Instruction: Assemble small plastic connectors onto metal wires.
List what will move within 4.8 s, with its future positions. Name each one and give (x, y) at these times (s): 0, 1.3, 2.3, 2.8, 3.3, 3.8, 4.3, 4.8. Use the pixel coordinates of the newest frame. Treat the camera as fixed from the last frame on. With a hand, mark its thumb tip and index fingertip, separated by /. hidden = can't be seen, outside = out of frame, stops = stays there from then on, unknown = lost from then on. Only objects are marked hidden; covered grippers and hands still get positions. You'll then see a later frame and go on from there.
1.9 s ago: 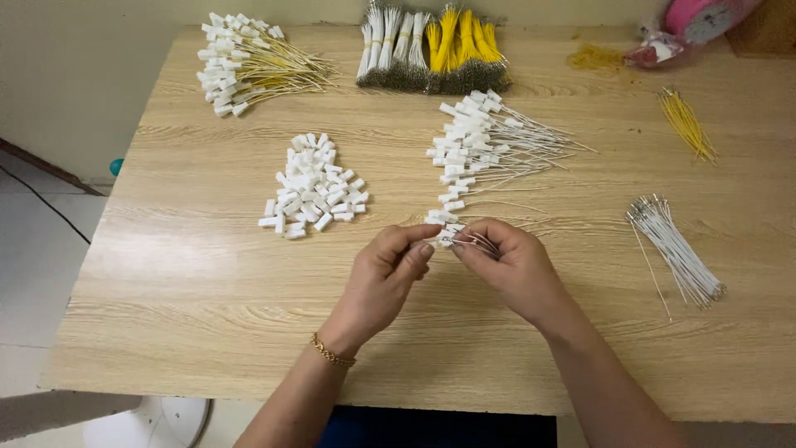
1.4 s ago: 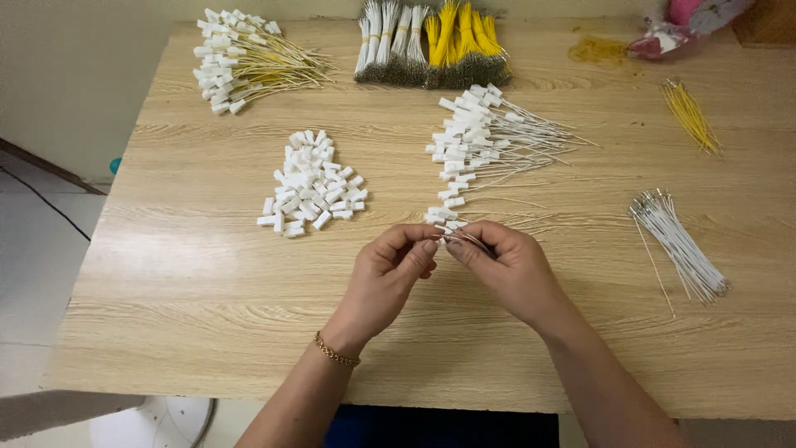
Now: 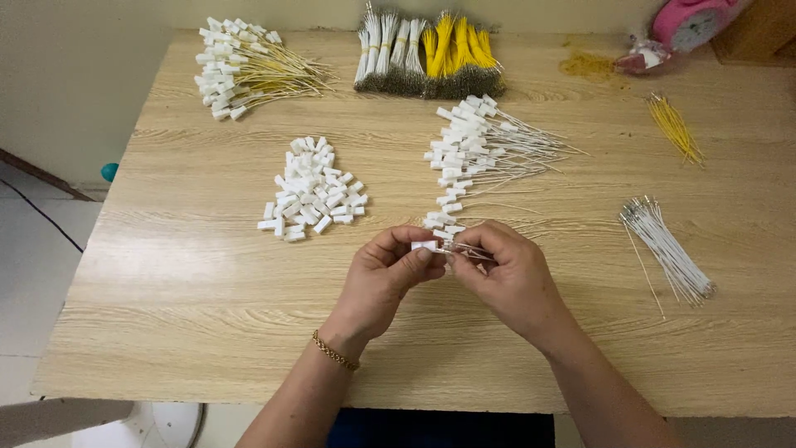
white plastic connector: (279, 227) (279, 227) (277, 231) (430, 247) (435, 245) (425, 244) (428, 237) (431, 238)
left hand: (424, 249)/(425, 235) (435, 246)/(437, 234) (287, 233)/(278, 226) (431, 249)/(435, 235) (428, 241)/(439, 230) (414, 236)/(428, 223) (410, 230)/(417, 224) (416, 232)/(418, 228)

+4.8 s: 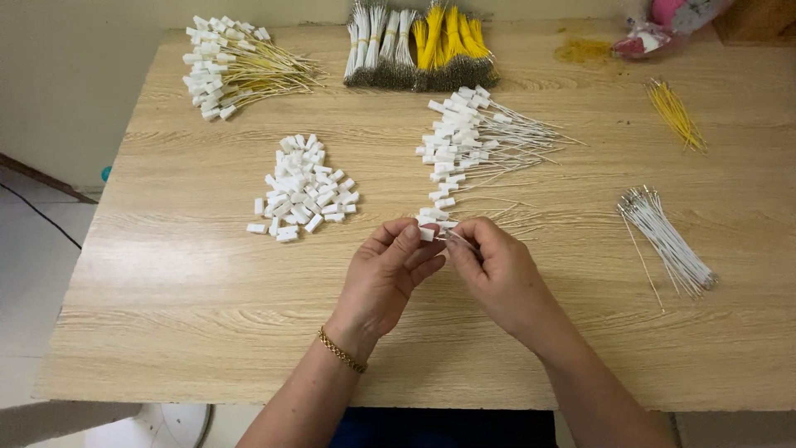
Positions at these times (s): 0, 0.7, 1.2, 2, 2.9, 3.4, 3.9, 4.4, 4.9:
first bunch of white wires: (465, 244) (466, 231) (470, 220) (462, 239) (472, 255) (468, 259) (463, 253) stops
white plastic connector: (425, 234) (443, 226) (434, 226) hidden hidden hidden hidden hidden hidden
white plastic connector: hidden hidden hidden (393, 233) (432, 234) (416, 233) (421, 238) stops
left hand: (410, 228)/(412, 225) (433, 219)/(429, 222) (361, 228)/(358, 208) (381, 228)/(397, 221) (425, 239)/(435, 217) (411, 232)/(407, 224) (420, 237)/(411, 225) (423, 243)/(410, 233) (428, 247)/(416, 234)
right hand: (453, 248)/(447, 246) (456, 233)/(454, 235) (465, 218)/(460, 221) (441, 245)/(450, 230) (436, 252)/(430, 243) (449, 261)/(448, 255) (451, 255)/(447, 250) (449, 255)/(451, 254) (445, 254)/(444, 257)

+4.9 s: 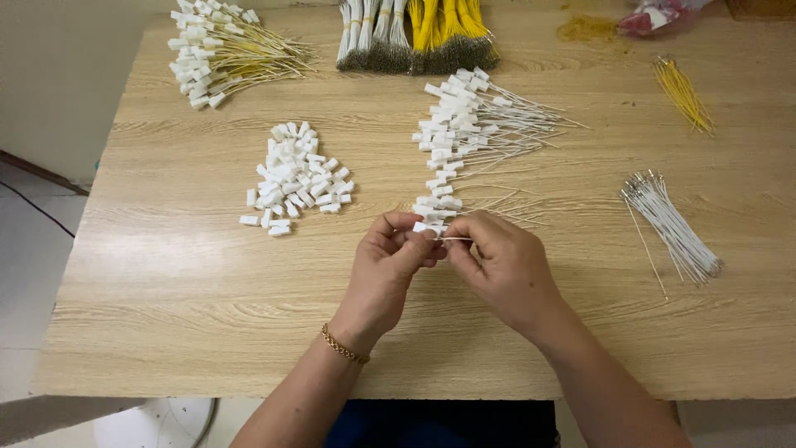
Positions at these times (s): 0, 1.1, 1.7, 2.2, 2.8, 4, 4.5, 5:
first bunch of white wires: (460, 239) (457, 242) (449, 253) (451, 260) (446, 261) (457, 251) (508, 227) hidden
white plastic connector: (279, 230) (279, 238) (410, 249) (408, 252) (416, 253) (432, 246) (502, 211) hidden
left hand: (430, 235)/(417, 222) (297, 245)/(300, 234) (412, 262)/(407, 242) (402, 254)/(401, 237) (401, 253)/(405, 244) (416, 244)/(419, 234) (472, 218)/(468, 208) (453, 235)/(457, 211)
right hand: (448, 241)/(447, 244) (442, 247)/(442, 244) (442, 262)/(434, 255) (453, 261)/(449, 260) (457, 258)/(453, 262) (450, 252)/(449, 250) (541, 215)/(553, 198) (686, 217)/(698, 217)

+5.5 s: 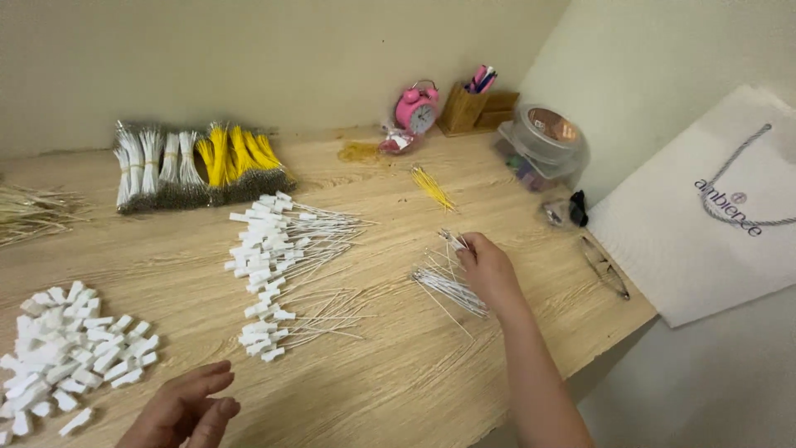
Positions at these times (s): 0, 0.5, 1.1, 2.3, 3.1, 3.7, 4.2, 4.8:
second bunch of white wires: (459, 244) (462, 214) (416, 252) (261, 382) (239, 384) (233, 386) (230, 373) (255, 323)
white plastic connector: (76, 422) (76, 422) (76, 422) (154, 381) (238, 341) (237, 344) (241, 347) (251, 337)
left hand: (228, 408)/(223, 387) (251, 405)/(252, 382) (229, 369)/(239, 322) (155, 408)/(158, 379) (215, 362)/(217, 340) (215, 363)/(212, 347) (224, 362)/(220, 349) (243, 355)/(226, 333)
right hand: (461, 254)/(460, 243) (470, 223)/(464, 216) (428, 260)/(423, 268) (279, 376)/(275, 372) (259, 372)/(261, 374) (253, 368)/(253, 369) (253, 371)/(254, 365) (286, 303)/(280, 303)

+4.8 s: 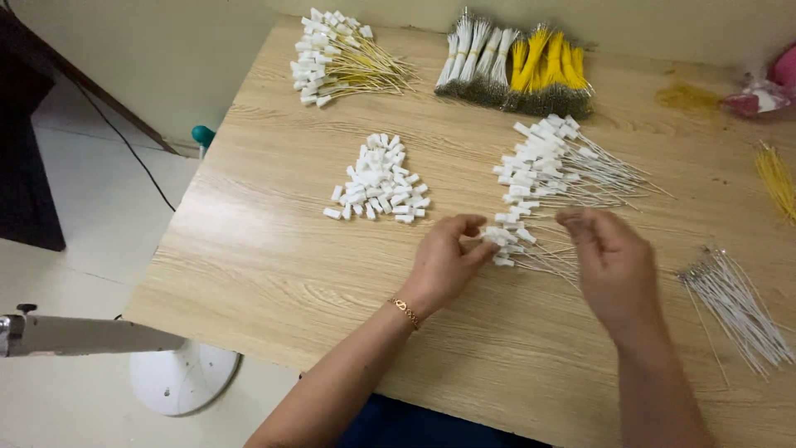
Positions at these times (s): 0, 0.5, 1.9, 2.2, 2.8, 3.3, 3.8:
second bunch of white wires: (575, 223) (548, 251) (551, 261) (553, 263) (545, 255) (540, 256) (544, 238)
white plastic connector: hidden (396, 209) (502, 236) (504, 239) (502, 240) (503, 243) (504, 229)
left hand: (493, 245)/(483, 220) (411, 221)/(417, 212) (496, 238)/(501, 216) (499, 239)/(503, 218) (500, 245)/(501, 223) (509, 247)/(505, 227) (487, 232)/(487, 192)
right hand: (577, 222)/(563, 219) (532, 260)/(533, 252) (529, 270)/(530, 264) (529, 269)/(529, 265) (533, 267)/(532, 260) (530, 265)/(531, 256) (542, 247)/(533, 245)

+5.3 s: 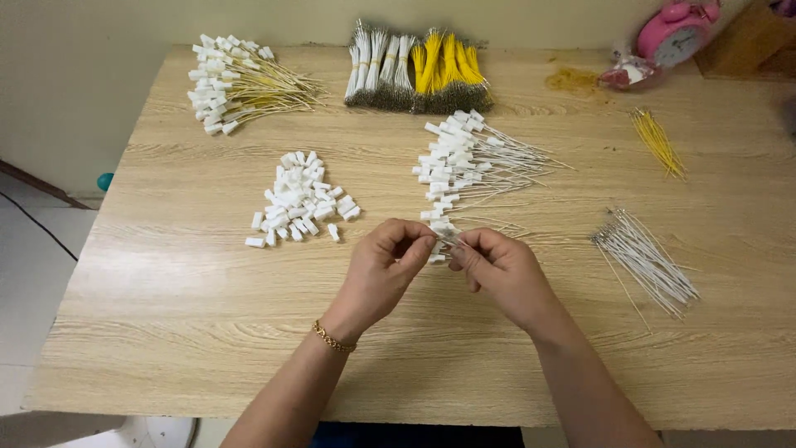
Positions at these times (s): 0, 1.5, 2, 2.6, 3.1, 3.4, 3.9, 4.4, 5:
second bunch of white wires: (458, 246) (463, 256) (458, 250) (453, 248) (465, 222) (469, 226) (464, 256) (463, 252) (461, 262)
white plastic connector: (333, 231) (333, 231) (333, 231) (333, 231) (325, 228) (352, 231) (426, 259) stops
left hand: (433, 243)/(433, 240) (410, 238)/(419, 241) (414, 239)/(420, 244) (431, 241)/(430, 239) (332, 234)/(320, 226) (360, 242)/(364, 224) (423, 260)/(428, 255) (407, 246)/(416, 235) (405, 244)/(415, 242)
right hand: (458, 247)/(451, 246) (446, 264)/(449, 257) (449, 264)/(450, 256) (450, 259)/(450, 252) (460, 230)/(452, 224) (465, 231)/(458, 239) (443, 265)/(439, 251) (446, 264)/(446, 259) (441, 272)/(447, 269)

